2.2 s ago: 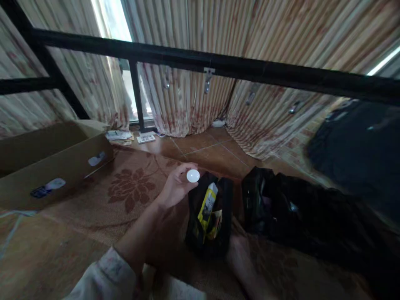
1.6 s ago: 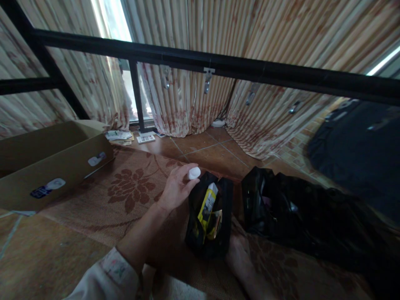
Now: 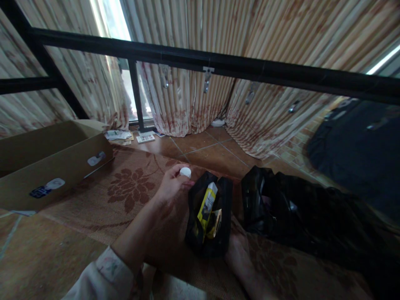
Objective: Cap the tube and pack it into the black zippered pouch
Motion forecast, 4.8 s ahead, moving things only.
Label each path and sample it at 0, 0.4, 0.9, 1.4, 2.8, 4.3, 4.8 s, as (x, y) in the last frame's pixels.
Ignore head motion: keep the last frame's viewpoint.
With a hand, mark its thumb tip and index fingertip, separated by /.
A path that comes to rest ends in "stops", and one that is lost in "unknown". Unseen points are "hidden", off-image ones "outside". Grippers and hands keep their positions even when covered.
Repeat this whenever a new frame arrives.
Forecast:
left hand: (190, 178)/(189, 169) (192, 175)/(190, 171) (188, 170)/(189, 169) (188, 175)/(190, 167) (189, 169)/(187, 167) stops

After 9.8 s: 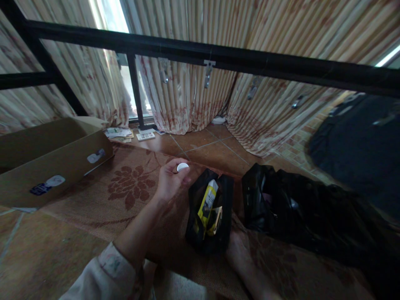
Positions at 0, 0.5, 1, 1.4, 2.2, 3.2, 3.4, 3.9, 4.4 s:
left hand: (191, 168)/(188, 164) (188, 165)/(188, 165) (185, 165)/(187, 164) (186, 170)/(187, 163) (190, 167)/(187, 163) (185, 166)/(185, 163) (184, 167)/(185, 163) (182, 171)/(186, 164) (186, 170)/(186, 164)

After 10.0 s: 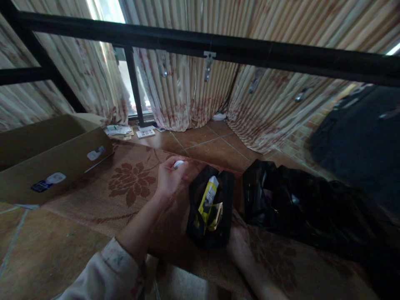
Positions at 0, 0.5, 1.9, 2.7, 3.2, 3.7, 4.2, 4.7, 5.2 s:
left hand: (189, 162)/(186, 161) (186, 161)/(187, 162) (178, 160)/(180, 156) (181, 162)/(179, 154) (188, 164)/(182, 156) (188, 164)/(183, 158) (186, 160)/(184, 160) (182, 156)/(184, 161) (181, 159)/(183, 159)

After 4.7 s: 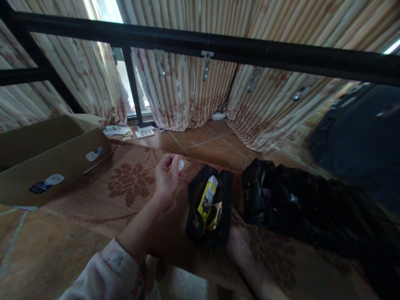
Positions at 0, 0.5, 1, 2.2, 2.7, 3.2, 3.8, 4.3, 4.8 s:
left hand: (181, 156)/(182, 161) (180, 159)/(182, 159) (187, 163)/(183, 159) (180, 158)/(180, 159) (184, 161)/(181, 159) (184, 162)/(181, 159) (183, 162)/(180, 159) (183, 161)/(180, 159) (187, 166)/(181, 158)

